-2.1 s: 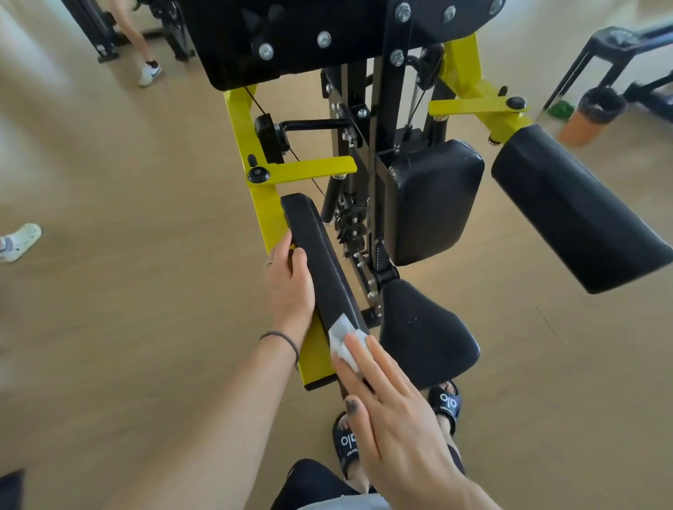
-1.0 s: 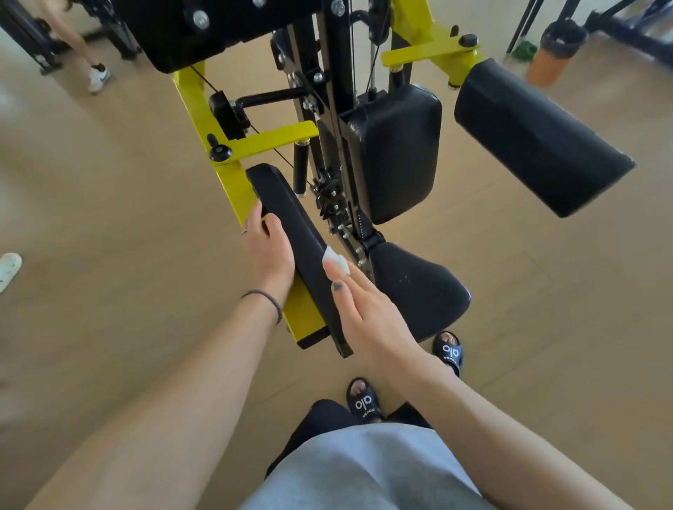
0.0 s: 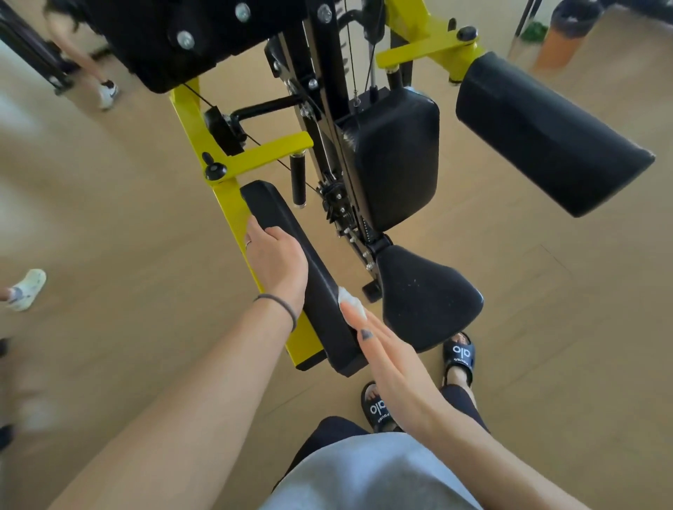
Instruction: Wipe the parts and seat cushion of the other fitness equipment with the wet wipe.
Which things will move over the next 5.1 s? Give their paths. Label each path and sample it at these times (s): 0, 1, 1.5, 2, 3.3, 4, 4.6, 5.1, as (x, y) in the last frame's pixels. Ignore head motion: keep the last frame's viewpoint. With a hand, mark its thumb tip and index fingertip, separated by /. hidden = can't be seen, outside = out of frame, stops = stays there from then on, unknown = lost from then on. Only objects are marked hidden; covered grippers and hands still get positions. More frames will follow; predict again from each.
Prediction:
white wet wipe: (350, 302) (295, 208) (282, 198) hidden (278, 183) (303, 236) (301, 210) hidden
left hand: (262, 230)/(247, 218) (269, 237)/(249, 221) (274, 226)/(252, 205) (274, 225)/(253, 205) (278, 205)/(253, 200) stops
right hand: (362, 320)/(350, 290) (307, 229)/(286, 214) (296, 208)/(277, 203) (278, 178)/(264, 193) (288, 190)/(270, 192) (311, 226)/(288, 249) (307, 210)/(287, 217) (314, 226)/(297, 255)

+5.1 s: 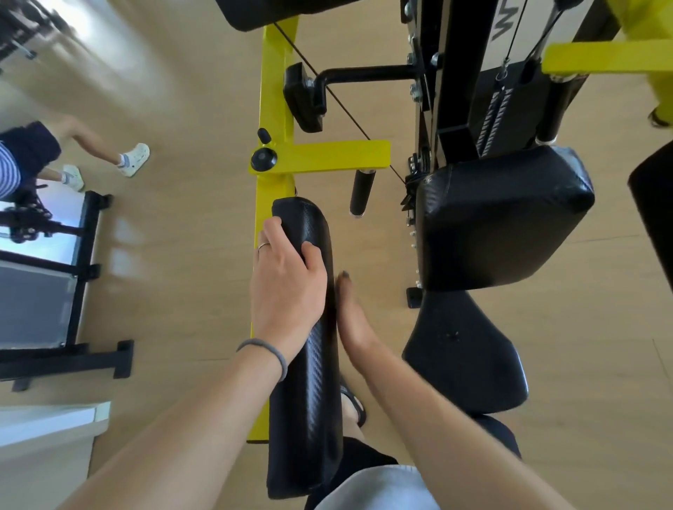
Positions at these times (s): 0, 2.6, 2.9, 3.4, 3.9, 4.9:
white wet wipe: hidden (338, 403) (336, 495) (342, 429) (342, 411) (343, 374)
left hand: (301, 242)/(284, 226) (304, 298)/(278, 253) stops
right hand: (344, 271)/(320, 283) (316, 429)/(323, 398) outside/(319, 476) (354, 453)/(338, 419) (366, 366)/(317, 384) (342, 381)/(313, 378)

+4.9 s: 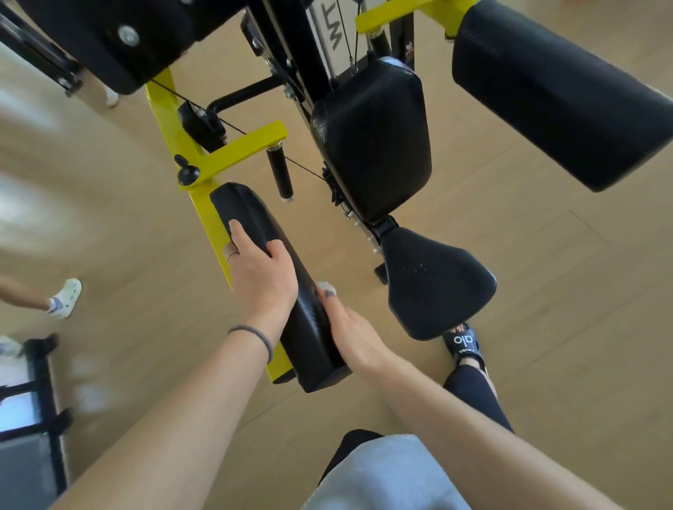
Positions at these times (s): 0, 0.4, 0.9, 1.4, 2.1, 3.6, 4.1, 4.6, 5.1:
white wet wipe: (326, 289) (325, 289) hidden hidden (338, 381) (309, 295) (244, 254) (232, 232) (223, 211)
left hand: (265, 240)/(231, 220) (265, 240)/(232, 218) (263, 240)/(229, 217) (264, 240)/(229, 220) (262, 242)/(228, 222) (244, 246)/(222, 216) (220, 234)/(238, 234) (208, 239)/(226, 229) (203, 229)/(236, 220)
right hand: (325, 286)/(307, 313) (327, 295)/(307, 294) (274, 202)/(261, 231) (358, 342)/(332, 370) (355, 339)/(326, 361) (316, 330)/(303, 292) (259, 282)/(237, 271) (254, 253)/(236, 241) (243, 228)/(225, 223)

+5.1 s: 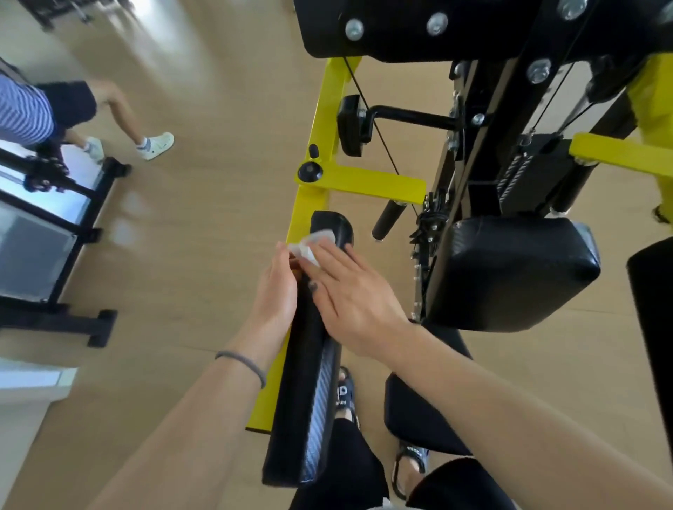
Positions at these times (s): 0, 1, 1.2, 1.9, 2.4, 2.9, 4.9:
white wet wipe: (312, 246) (398, 228) (401, 219) (381, 166) (389, 163) (381, 166) (387, 198)
yellow swivel lever with black grip: (366, 182) (364, 182) (365, 182) (354, 158) stops
left hand: (285, 245)/(318, 253) (378, 213)/(379, 218) (378, 210)/(380, 213) (376, 157)/(376, 153) (389, 163)/(381, 158) (373, 167)/(377, 166) (391, 202)/(391, 210)
right hand: (318, 279)/(306, 253) (409, 160)/(409, 187) (416, 159)/(407, 180) (392, 124)/(399, 133) (401, 127)/(400, 137) (399, 124)/(398, 132) (401, 128)/(393, 136)

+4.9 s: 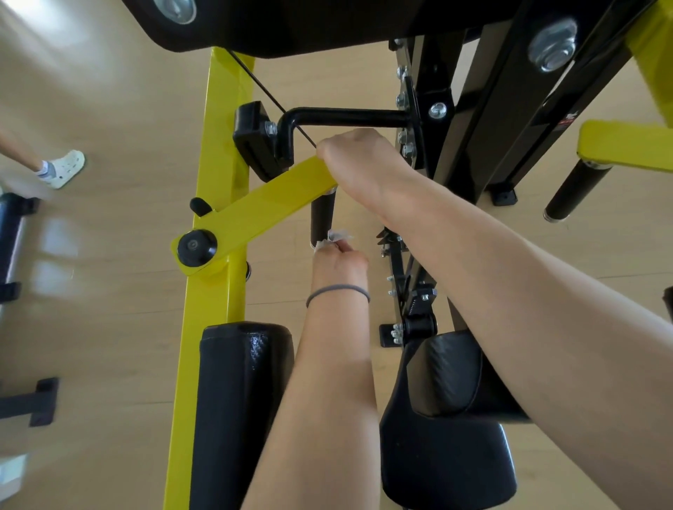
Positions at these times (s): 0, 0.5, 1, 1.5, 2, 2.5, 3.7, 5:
white wet wipe: (333, 239) (339, 209) (338, 199) (330, 199) (331, 199) (361, 236) (336, 356) (324, 348)
yellow swivel lever with black grip: (263, 207) (263, 204) (262, 203) (265, 200) (265, 200) (284, 198) (259, 280) (259, 230)
left hand: (338, 246)/(342, 251) (336, 216)/(336, 224) (330, 215)/(339, 226) (333, 221)/(344, 215) (339, 222)/(344, 231) (320, 207)/(294, 179) (335, 292)/(313, 295) (348, 285)/(340, 315)
right hand: (326, 152)/(319, 164) (334, 143)/(329, 159) (335, 149)/(330, 164) (355, 199)/(342, 204) (337, 212)/(333, 214) (367, 254)/(366, 232) (360, 342)/(325, 329) (340, 340)/(321, 323)

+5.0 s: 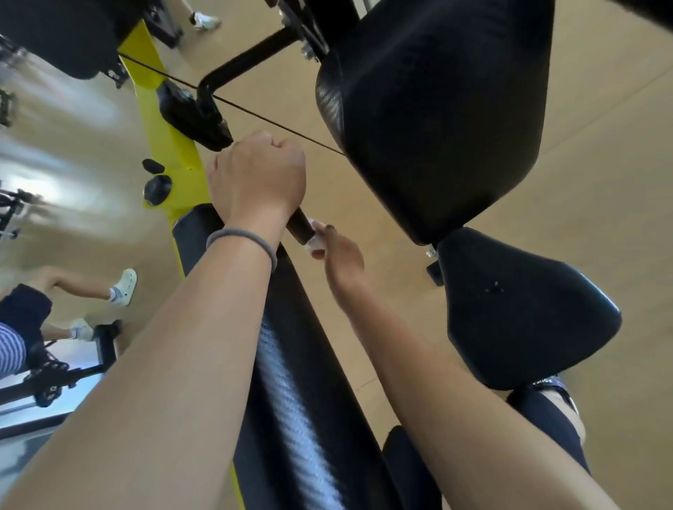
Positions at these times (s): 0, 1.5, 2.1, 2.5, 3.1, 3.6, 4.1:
white wet wipe: (316, 241) (480, 199) (476, 210) (488, 218) (518, 331) (475, 326) (493, 358)
yellow swivel lever with black grip: (221, 181) (236, 197) (236, 197) (236, 197) (236, 197) hidden hidden
left hand: (272, 142)/(280, 171) (322, 117)/(337, 108) (311, 101)/(294, 122) (399, 273)/(389, 260) (460, 332)/(441, 316) (451, 330)/(457, 313) (458, 335)/(447, 311)
right hand: (322, 224)/(302, 221) (498, 192)/(496, 187) (513, 180)/(490, 190) (501, 208)/(498, 214) (529, 339)/(511, 331) (486, 340)/(465, 321) (511, 398)/(484, 368)

